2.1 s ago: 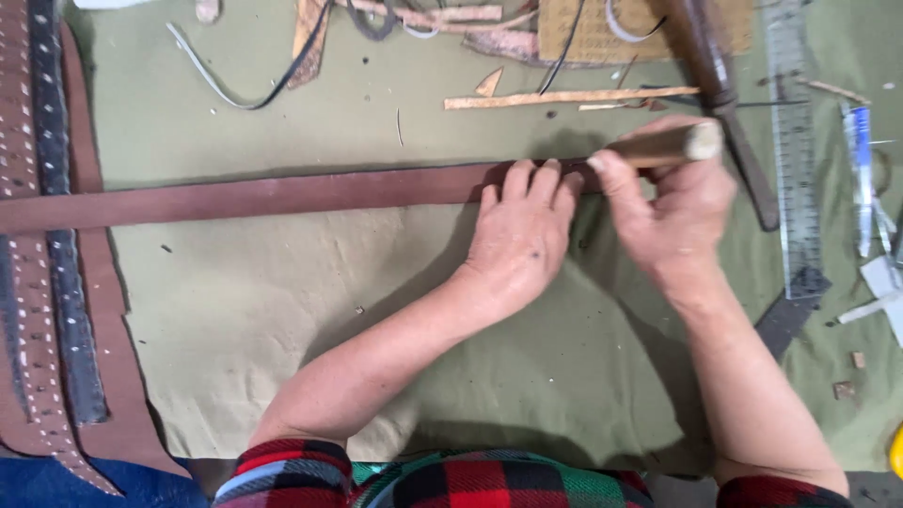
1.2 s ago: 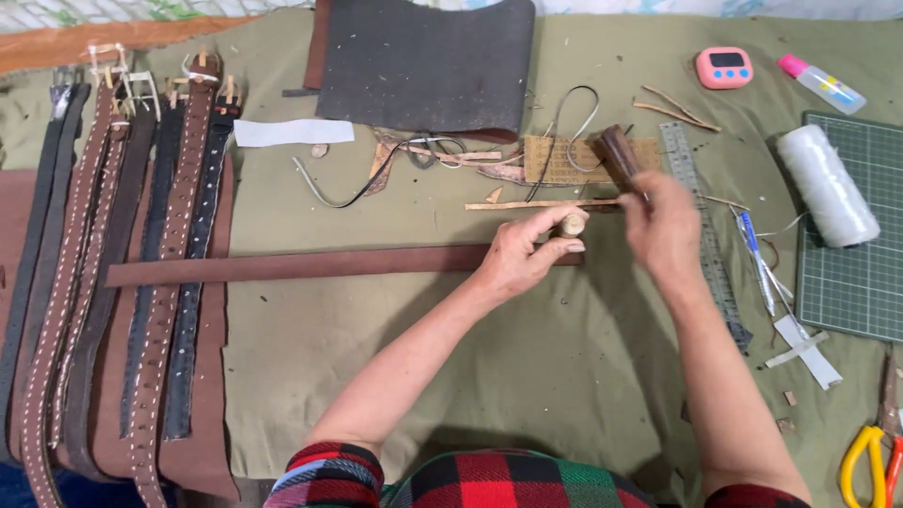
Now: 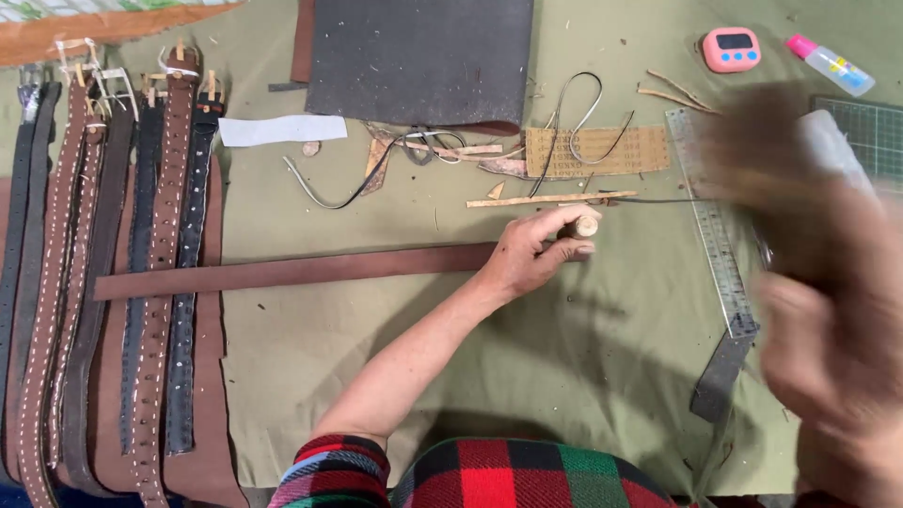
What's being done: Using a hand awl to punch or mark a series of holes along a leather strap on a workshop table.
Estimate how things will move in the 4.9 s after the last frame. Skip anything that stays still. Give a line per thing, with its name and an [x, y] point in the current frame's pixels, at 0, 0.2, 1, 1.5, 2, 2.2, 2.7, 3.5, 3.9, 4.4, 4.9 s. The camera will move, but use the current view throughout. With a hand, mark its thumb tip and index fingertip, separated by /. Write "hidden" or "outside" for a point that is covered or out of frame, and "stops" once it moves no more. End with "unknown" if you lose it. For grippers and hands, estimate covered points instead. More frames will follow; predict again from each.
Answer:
awl with light wooden handle: [583, 229] [583, 229] [584, 232] [575, 250] [599, 243] [605, 245] [609, 248] [610, 251] [611, 260] [613, 266] [611, 275]
chisel with thick dark wooden handle: [783, 212] [608, 232] [650, 216] stops
left hand: [582, 245]/[595, 221] [579, 240]/[587, 238] [579, 246]/[597, 223] [562, 264]/[559, 241] [549, 278]/[550, 244] stops
right hand: [793, 277]/[757, 240] [633, 273]/[637, 209] [654, 240]/[666, 208] [590, 259]/[581, 235] [610, 258]/[618, 229] [613, 247]/[649, 243] [633, 260]/[632, 252] [617, 242]/[633, 239] [606, 263]/[633, 252] [597, 264]/[617, 252] [612, 304]/[617, 291]

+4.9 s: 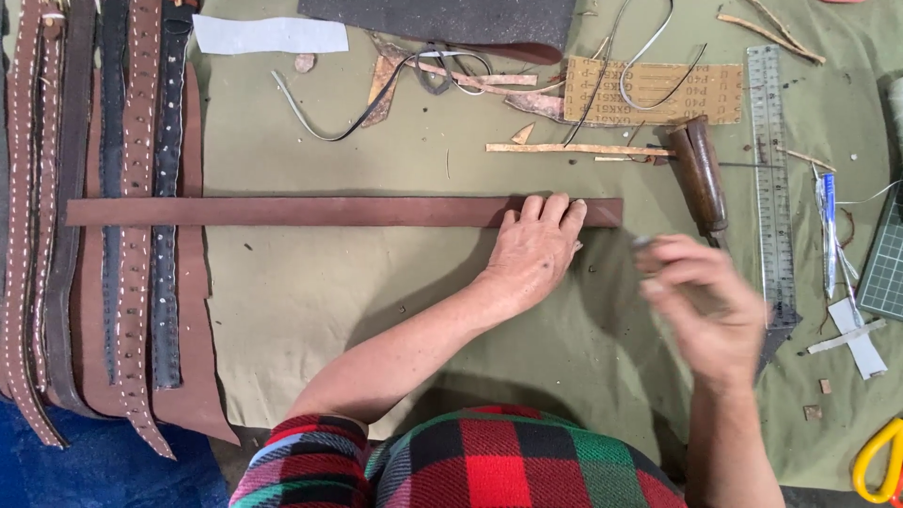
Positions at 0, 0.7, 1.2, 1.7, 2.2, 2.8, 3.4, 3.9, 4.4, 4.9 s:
awl with light wooden handle: [652, 254] [674, 233] [674, 229] [668, 230] [668, 228] [664, 226] [674, 225] [666, 225] stops
right hand: [647, 287]/[656, 274] [678, 232]/[686, 225] [682, 226]/[688, 221] [676, 227]/[681, 221] [674, 225]/[680, 219] [671, 224]/[677, 218] [683, 220]/[685, 216] [674, 221]/[680, 216] [673, 221]/[679, 216] [658, 221]/[672, 214]

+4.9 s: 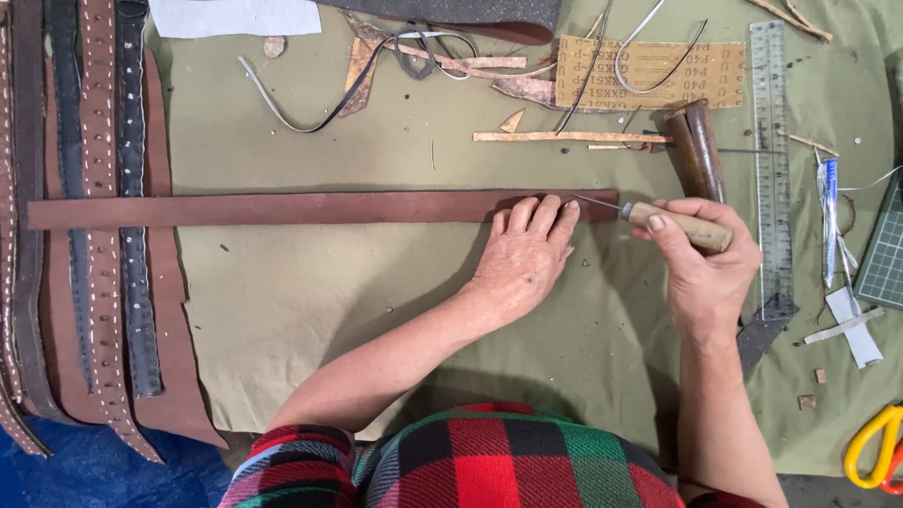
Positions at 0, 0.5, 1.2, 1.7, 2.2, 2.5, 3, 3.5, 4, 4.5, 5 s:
awl with light wooden handle: [656, 219] [655, 196] [636, 197] [635, 202] [636, 215] [631, 208] [628, 202] [623, 207] [621, 204] [641, 211] [662, 217]
chisel with thick dark wooden handle: [701, 169] [701, 169] [701, 169] [701, 169] [711, 185] [755, 184] outside [712, 167] stops
left hand: [566, 246]/[571, 204] [568, 246]/[570, 205] [640, 236]/[645, 167] [654, 225]/[665, 185] [638, 226]/[654, 197] [639, 228]/[648, 189] [637, 224]/[646, 187] [635, 229]/[641, 192] [583, 234]/[589, 201] [573, 255]/[573, 207] [573, 256]/[572, 205]
right hand: [653, 215]/[668, 208] [620, 195]/[647, 183] [596, 206]/[621, 185] [626, 215]/[625, 193] [696, 214]/[729, 183] [738, 227]/[779, 185] [784, 322]/[871, 308] [713, 206]/[741, 170] [614, 222]/[628, 185] [631, 223]/[660, 193] [658, 229]/[693, 208]

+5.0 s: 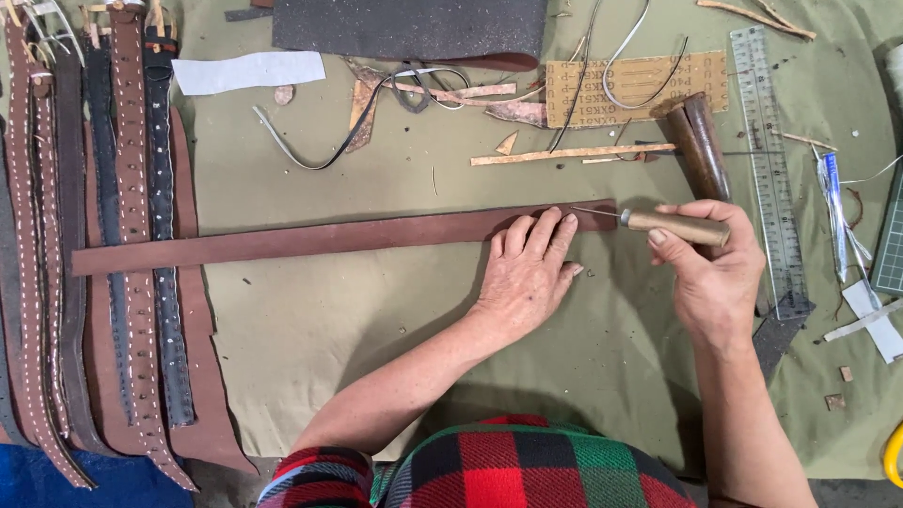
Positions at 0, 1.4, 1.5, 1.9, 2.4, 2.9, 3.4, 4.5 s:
awl with light wooden handle: [656, 223] [649, 233] [655, 230] [696, 215] [663, 214] [658, 213] [656, 212] [581, 216]
left hand: [575, 267]/[569, 217] [573, 268]/[571, 218] [575, 267]/[569, 218] [575, 267]/[570, 219] [575, 266]/[569, 218] [573, 266]/[568, 222] [573, 266]/[567, 223] [549, 245]/[550, 220]
right hand: [653, 235]/[686, 212] [623, 241]/[650, 218] [635, 244]/[660, 221] [698, 206]/[702, 204] [660, 204]/[664, 203] [658, 204]/[661, 201] [657, 203]/[660, 200] [554, 231]/[552, 209]

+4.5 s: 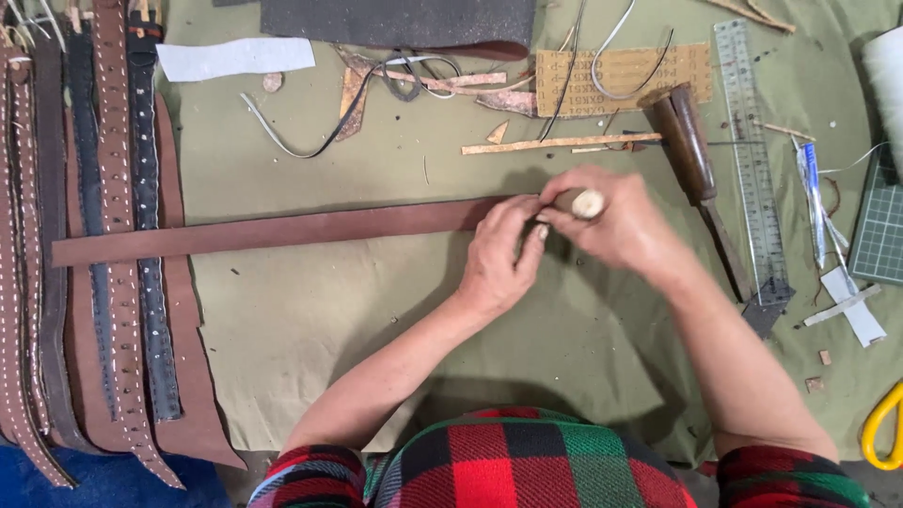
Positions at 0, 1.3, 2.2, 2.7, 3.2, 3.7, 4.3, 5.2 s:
awl with light wooden handle: [574, 203] [572, 171] [563, 179] [554, 186] [580, 173] [586, 187] [573, 186] [604, 190]
chisel with thick dark wooden handle: [693, 167] [744, 146] [685, 178] [685, 178] [685, 178] [673, 166] [631, 191] [673, 162]
left hand: [542, 232]/[543, 207] [582, 197]/[578, 175] [580, 201]/[576, 175] [583, 203]/[573, 178] [594, 203]/[582, 187] [593, 211]/[588, 185] [585, 202]/[585, 189] [554, 247]/[554, 213]
right hand: [548, 218]/[545, 195] [731, 186]/[783, 129] [617, 364]/[584, 323] [372, 476]/[358, 416] [657, 300]/[677, 247] [660, 191]/[697, 160] [647, 236]/[657, 163] [600, 197]/[611, 164]

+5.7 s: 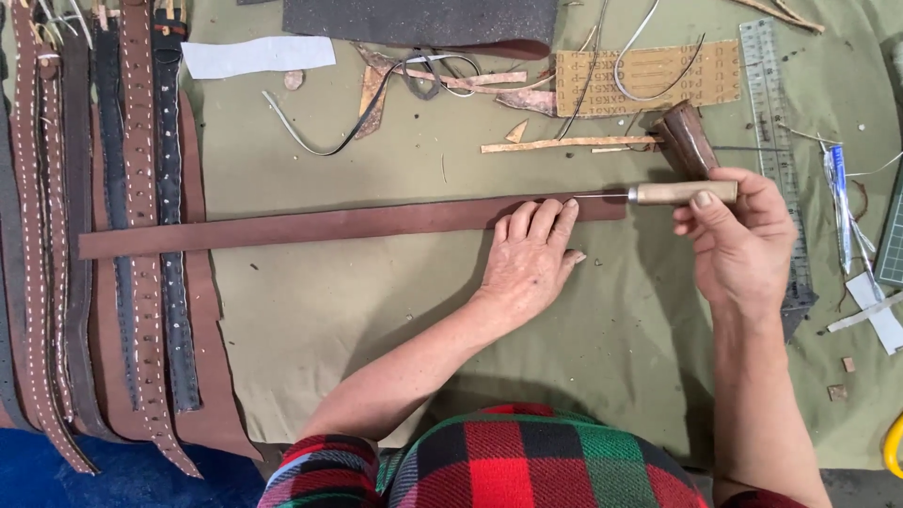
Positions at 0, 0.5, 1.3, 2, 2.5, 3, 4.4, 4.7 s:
awl with light wooden handle: [660, 193] [650, 218] [557, 257] [648, 214] [706, 201] [663, 200] [660, 195] [655, 196]
left hand: [577, 255]/[570, 204] [579, 255]/[571, 203] [569, 259]/[571, 206] [579, 254]/[571, 203] [579, 254]/[569, 207] [578, 255]/[571, 207] [569, 254]/[558, 226] [572, 255]/[559, 225]
right hand: [697, 198]/[713, 174] [674, 254]/[683, 243] [594, 276]/[569, 234] [642, 233]/[668, 210] [722, 197]/[730, 190] [679, 190]/[684, 189] [675, 185]/[684, 182] [651, 199]/[673, 184]

